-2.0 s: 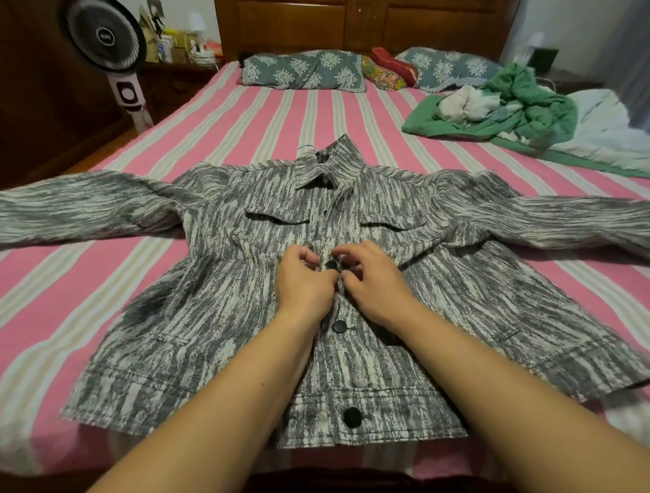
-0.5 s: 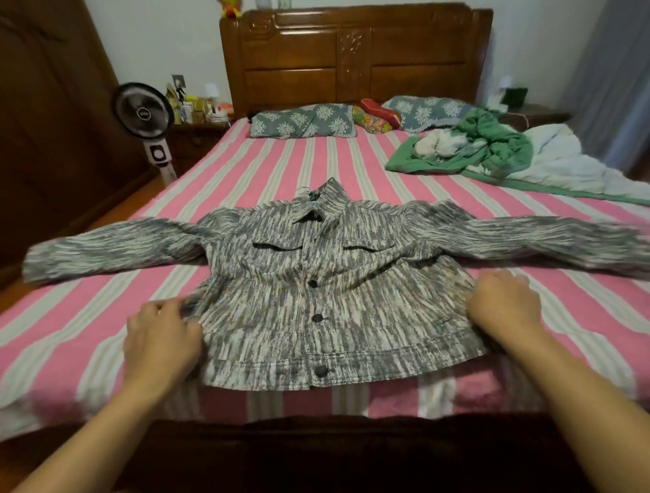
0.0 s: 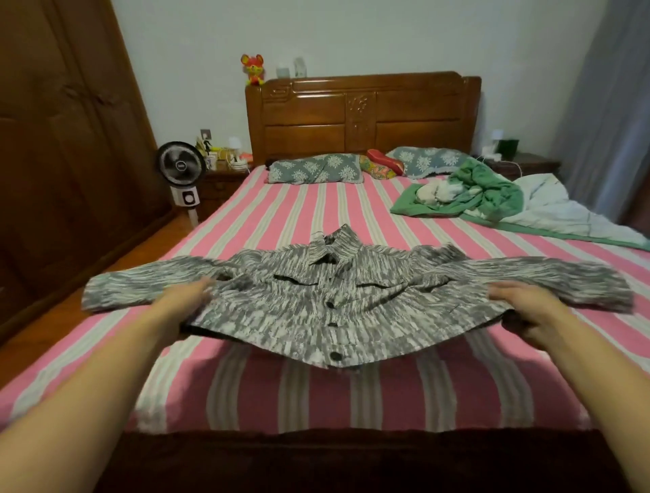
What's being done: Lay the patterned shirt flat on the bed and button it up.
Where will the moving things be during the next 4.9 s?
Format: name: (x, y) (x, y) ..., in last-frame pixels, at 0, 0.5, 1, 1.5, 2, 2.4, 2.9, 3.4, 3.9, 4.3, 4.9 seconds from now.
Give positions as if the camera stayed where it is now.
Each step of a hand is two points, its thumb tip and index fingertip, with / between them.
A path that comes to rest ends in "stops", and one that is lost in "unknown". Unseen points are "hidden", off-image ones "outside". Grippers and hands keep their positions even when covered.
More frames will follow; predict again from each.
gray and white patterned shirt: (331, 297) (336, 374) (329, 369) (339, 363) (336, 352) (336, 355) (339, 351) (343, 355) (337, 353) stops
left hand: (213, 279)/(209, 298) outside (293, 329)/(294, 336) (305, 276)/(310, 268) (319, 301)/(318, 291) (323, 351)/(326, 351) (316, 341)/(331, 324) (341, 351)/(338, 346) (324, 337)/(328, 341) (332, 346)/(333, 342) (338, 340)/(336, 339)
right hand: (486, 296)/(483, 289) outside/(557, 462) (367, 308)/(367, 316) (344, 260)/(342, 252) (338, 287)/(343, 284) (349, 346)/(350, 352) (324, 345)/(342, 353) (345, 332)/(349, 331) (344, 338)/(345, 337) (343, 336)/(347, 338) (339, 346)/(340, 340)

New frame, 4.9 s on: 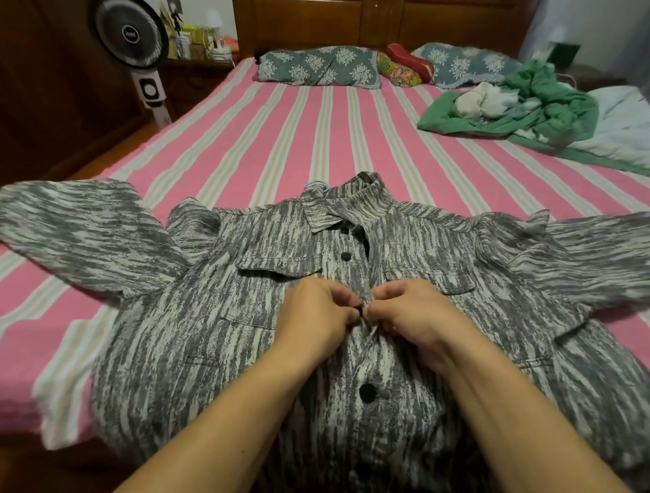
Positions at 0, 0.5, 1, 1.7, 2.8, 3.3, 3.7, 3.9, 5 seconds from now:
left hand: (362, 310)/(360, 309) (357, 302)/(358, 305) (346, 294)/(347, 304) (345, 296)/(335, 290) (345, 311)/(333, 292) (343, 298)/(340, 289) (350, 303)/(330, 287) (347, 307)/(331, 288) (364, 305)/(350, 314)
right hand: (365, 322)/(368, 314) (358, 324)/(361, 318) (354, 310)/(357, 309) (375, 289)/(363, 279) (355, 288)/(347, 285) (356, 320)/(361, 325) (351, 325)/(347, 325) (368, 294)/(353, 274) (438, 279)/(438, 286)

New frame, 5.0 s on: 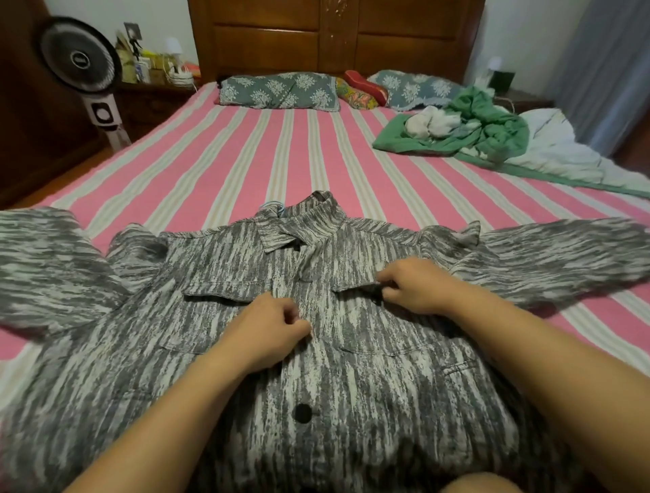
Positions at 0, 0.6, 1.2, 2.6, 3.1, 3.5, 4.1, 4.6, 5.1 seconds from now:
left hand: (310, 322)/(297, 332) (371, 271)/(368, 277) (361, 273)/(366, 271) (361, 283)/(363, 286) (374, 287)/(371, 285) (374, 296)/(372, 280) (371, 296)/(367, 275) (376, 293)/(374, 296) (387, 303)/(379, 290)
right hand: (383, 291)/(385, 298) (371, 261)/(376, 267) (371, 303)/(378, 292) (375, 278)/(380, 272) (396, 297)/(380, 282) (386, 306)/(376, 286) (375, 303)/(369, 294) (376, 304)/(389, 293) (389, 310)/(386, 298)

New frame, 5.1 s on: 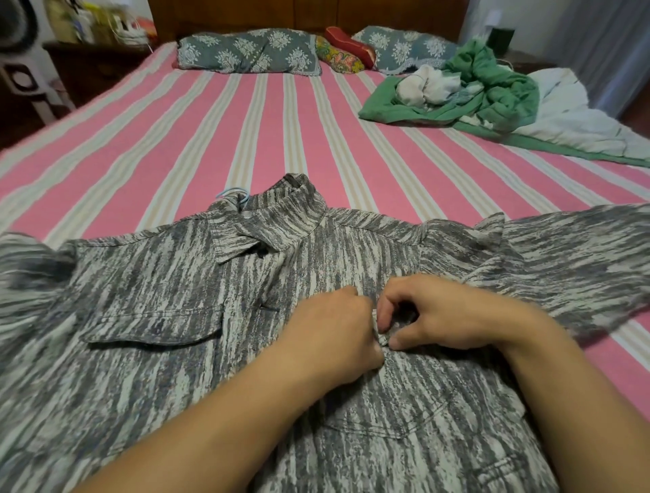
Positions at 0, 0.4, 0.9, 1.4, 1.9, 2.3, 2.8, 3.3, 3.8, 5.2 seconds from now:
gray and white patterned shirt: (266, 407) (266, 407) (274, 404) (269, 396) (261, 398) (252, 399) (246, 402) (254, 403) (261, 401) (253, 403)
left hand: (384, 335)/(371, 318) (367, 325)/(372, 322) (322, 343)/(325, 288) (158, 310)/(148, 320) (158, 299)/(161, 310) (146, 311)/(147, 314) (135, 324)/(145, 326) (142, 344)/(156, 341) (175, 328)/(149, 331) (155, 349)/(141, 344)
right hand: (385, 345)/(381, 328) (388, 349)/(389, 340) (369, 312)/(382, 316) (174, 291)/(180, 290) (135, 348)/(148, 336) (143, 326)/(161, 335) (139, 316)/(158, 323) (168, 348)/(160, 315) (169, 336)/(168, 336) (160, 360)/(159, 352)

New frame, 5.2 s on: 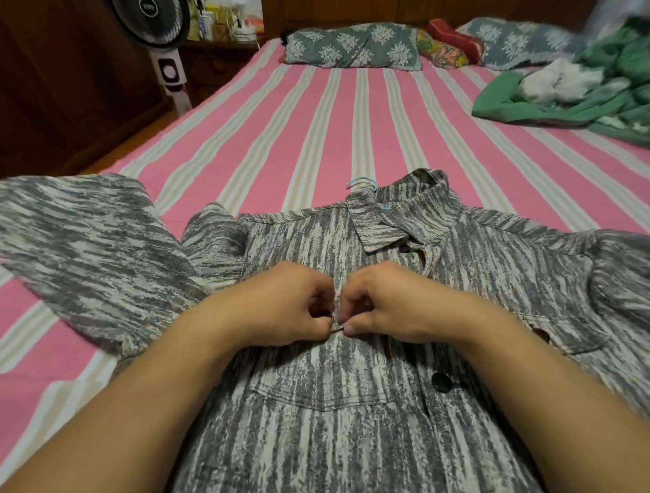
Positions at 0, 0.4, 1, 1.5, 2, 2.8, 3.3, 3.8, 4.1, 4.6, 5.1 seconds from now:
gray and white patterned shirt: (437, 389) (432, 386) (420, 377) (428, 381) (433, 383) (438, 383) (436, 385) (432, 387) stops
left hand: (330, 321)/(323, 314) (340, 311)/(332, 316) (417, 285)/(411, 271) (395, 292)/(403, 299) (406, 289)/(411, 292) (413, 302)/(416, 291) (407, 307)/(414, 296) (401, 295)/(411, 293) (417, 282)/(410, 288) (412, 282)/(405, 274) (402, 294)/(395, 275)
right hand: (339, 332)/(341, 325) (474, 158)/(455, 143) (429, 263)/(439, 242) (430, 278)/(433, 293) (411, 293)/(423, 287) (438, 313)/(453, 298) (433, 314)/(438, 296) (419, 305)/(426, 304) (420, 306)/(429, 300) (429, 308)/(432, 311) (429, 291)/(411, 285)

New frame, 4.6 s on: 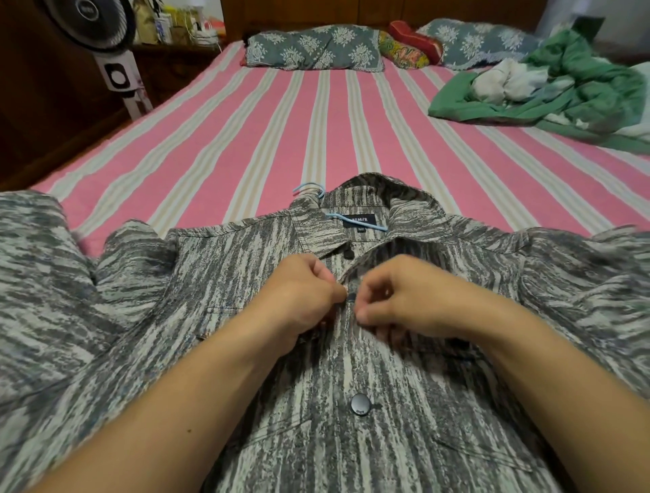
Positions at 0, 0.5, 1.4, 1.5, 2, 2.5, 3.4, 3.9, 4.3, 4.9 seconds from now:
gray and white patterned shirt: (360, 404) (361, 401) (358, 401) (358, 401) (357, 405) (352, 402) (342, 398) stops
left hand: (345, 291)/(335, 284) (336, 304)/(326, 285) (335, 320)/(321, 295) (336, 318)/(321, 292) (331, 312)/(333, 296) (337, 304)/(363, 299) (357, 321)/(361, 310) (362, 315)/(358, 296) (352, 319)/(353, 307) (365, 306)/(350, 310)
right hand: (357, 318)/(358, 321) (361, 300)/(342, 295) (353, 304)/(336, 295) (359, 301)/(342, 294) (348, 303)/(343, 307) (393, 273)/(386, 276) (380, 275)/(376, 283) (377, 278)/(375, 284) (379, 277)/(376, 286) (427, 222)/(415, 236)

